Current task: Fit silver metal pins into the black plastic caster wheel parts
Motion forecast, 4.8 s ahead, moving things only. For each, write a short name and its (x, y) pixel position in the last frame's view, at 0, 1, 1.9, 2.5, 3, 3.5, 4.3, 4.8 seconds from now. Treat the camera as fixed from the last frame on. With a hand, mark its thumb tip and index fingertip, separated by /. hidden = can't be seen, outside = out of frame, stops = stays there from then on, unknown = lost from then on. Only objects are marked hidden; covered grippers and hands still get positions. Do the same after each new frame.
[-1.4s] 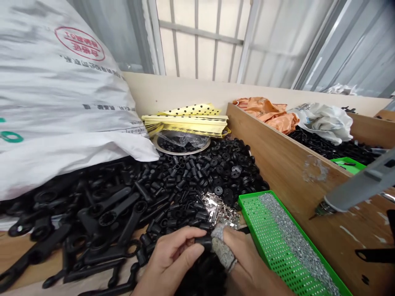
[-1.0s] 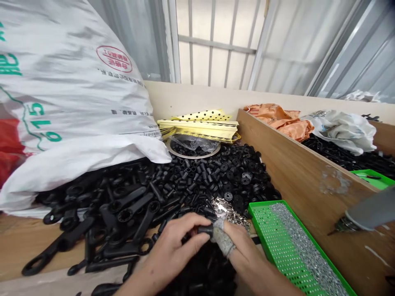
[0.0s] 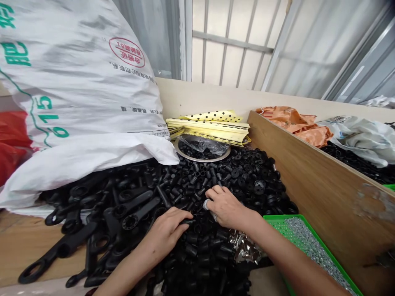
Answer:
black plastic caster wheel part: hidden hidden hidden (219, 210) (221, 213) (224, 217) (229, 260) (232, 266)
left hand: (185, 222)/(194, 220) (195, 214)/(200, 211) (214, 210)/(215, 204) (224, 206)/(218, 210) (201, 178)/(199, 173) (227, 223)/(234, 214) (232, 265)/(240, 261) (235, 272)/(245, 274)
right hand: (214, 210)/(210, 210) (216, 205)/(212, 207) (232, 201)/(229, 204) (234, 218)/(226, 219) (253, 226)/(243, 222) (261, 235)/(250, 238) (248, 281)/(235, 271) (245, 290)/(232, 274)

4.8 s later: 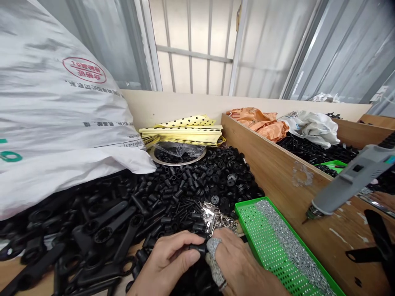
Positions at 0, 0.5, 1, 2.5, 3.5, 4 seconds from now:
left hand: (198, 251)/(206, 250) (195, 251)/(204, 247) (194, 259)/(203, 249) (184, 210)/(191, 206) (190, 201)/(190, 199) (194, 200)/(193, 198)
right hand: (212, 266)/(202, 257) (212, 264)/(199, 253) (213, 271)/(204, 273) (203, 204)/(200, 209) (208, 194)/(204, 195) (209, 197)/(204, 199)

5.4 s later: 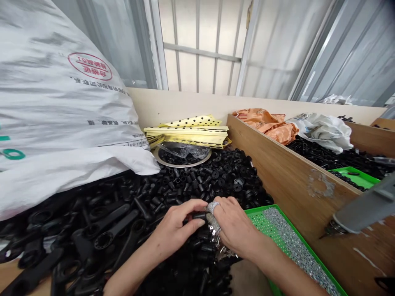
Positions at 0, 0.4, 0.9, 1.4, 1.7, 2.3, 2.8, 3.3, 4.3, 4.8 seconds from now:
black plastic caster wheel part: (199, 215) (198, 231) (201, 244) (205, 255) (201, 256) (202, 243) hidden hidden hidden hidden
left hand: (201, 219)/(209, 207) (199, 234)/(206, 228) (200, 247)/(210, 241) (201, 260)/(212, 252) (204, 259)/(210, 245) (194, 246)/(203, 241) (202, 212)/(203, 207) (194, 205)/(197, 207) (175, 201)/(175, 198) (175, 200)/(180, 198)
right hand: (224, 222)/(213, 222) (223, 241)/(212, 244) (225, 253)/(217, 258) (224, 259)/(218, 268) (223, 264)/(216, 272) (214, 244)/(213, 254) (213, 232)/(207, 234) (212, 232)/(203, 233) (214, 213)/(220, 223) (215, 212)/(221, 223)

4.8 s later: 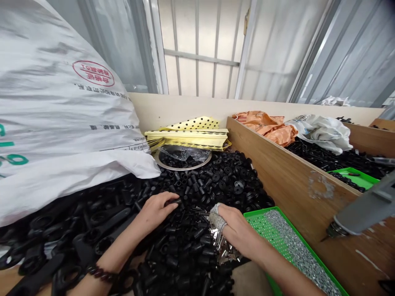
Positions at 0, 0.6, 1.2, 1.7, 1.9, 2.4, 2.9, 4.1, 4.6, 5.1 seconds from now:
black plastic caster wheel part: (173, 201) (203, 249) (208, 265) (210, 271) (206, 274) (203, 274) (204, 290) hidden hidden hidden
left hand: (176, 204)/(181, 201) (203, 249)/(209, 247) (207, 269)/(215, 265) (204, 279)/(218, 272) (205, 282)/(216, 273) (201, 278)/(206, 272) outside/(213, 290) (184, 215)/(184, 209) (176, 209)/(182, 208) (175, 212)/(179, 211)
right hand: (216, 215)/(222, 227) (225, 260)/(213, 263) (223, 276)/(212, 263) (212, 260)/(213, 283) (214, 265)/(215, 282) (219, 293)/outside (220, 293)/(213, 286) (205, 212)/(202, 212) (198, 213)/(196, 208) (196, 213)/(194, 208)

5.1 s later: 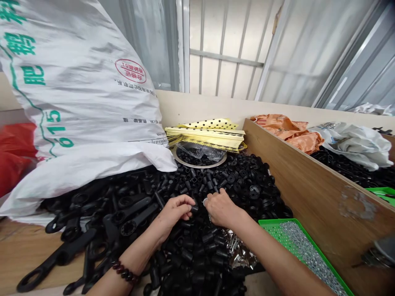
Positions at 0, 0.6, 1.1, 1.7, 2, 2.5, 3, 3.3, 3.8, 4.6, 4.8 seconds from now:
black plastic caster wheel part: (194, 209) (205, 211) (208, 214) (214, 214) (218, 220) (218, 240) (225, 271) (222, 281) (218, 265) (214, 264) (214, 267)
left hand: (192, 207)/(195, 207) (206, 214)/(212, 214) (209, 212)/(210, 208) (215, 212)/(214, 208) (219, 219)/(218, 215) (219, 248)/(226, 239) (219, 277)/(232, 263) (219, 289)/(234, 276) (205, 271)/(221, 257) (211, 266)/(223, 259) (212, 271)/(225, 263)
right hand: (211, 212)/(208, 206) (217, 209)/(222, 212) (224, 212)/(234, 222) (240, 226)/(233, 230) (242, 230)/(234, 233) (246, 258)/(235, 259) (250, 283)/(239, 284) outside/(237, 293) (236, 272)/(233, 281) (239, 287)/(224, 281) (241, 293)/(225, 288)

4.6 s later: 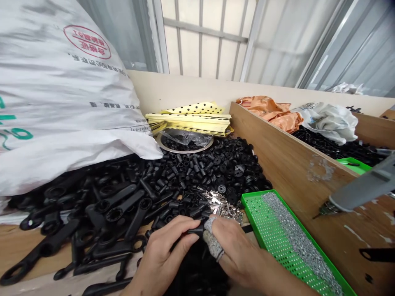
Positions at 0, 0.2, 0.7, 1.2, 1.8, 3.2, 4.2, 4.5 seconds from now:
black plastic caster wheel part: (197, 232) (198, 235) (190, 203) hidden hidden hidden hidden hidden
left hand: (194, 234)/(204, 226) (195, 237)/(206, 230) (191, 203)/(196, 201) (188, 200)/(193, 201) (192, 193)/(196, 192) (204, 175)/(204, 178) (183, 185)/(192, 185) (188, 186)/(189, 187)
right hand: (220, 246)/(207, 244) (222, 250)/(208, 249) (211, 206)/(207, 210) (198, 196)/(200, 191) (204, 190)/(205, 185) (216, 177)/(212, 180) (212, 177)/(219, 185) (215, 182)/(220, 187)

